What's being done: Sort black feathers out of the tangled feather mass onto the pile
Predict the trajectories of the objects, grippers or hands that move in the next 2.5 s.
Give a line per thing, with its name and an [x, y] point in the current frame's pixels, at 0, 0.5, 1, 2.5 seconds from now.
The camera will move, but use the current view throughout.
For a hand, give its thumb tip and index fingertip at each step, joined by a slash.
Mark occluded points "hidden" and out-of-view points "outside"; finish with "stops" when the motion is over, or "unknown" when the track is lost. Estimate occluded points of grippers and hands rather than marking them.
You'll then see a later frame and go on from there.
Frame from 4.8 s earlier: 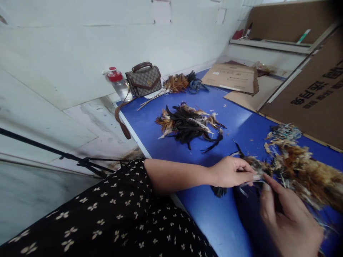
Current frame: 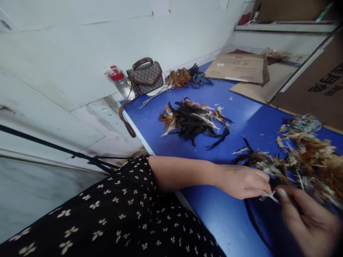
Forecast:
small bunch of black feathers: [251, 198] [249, 189] [247, 188] [246, 186]
left hand: [268, 196]/[262, 201] [270, 183]/[268, 179] [287, 182]/[265, 175] [288, 183]/[261, 180]

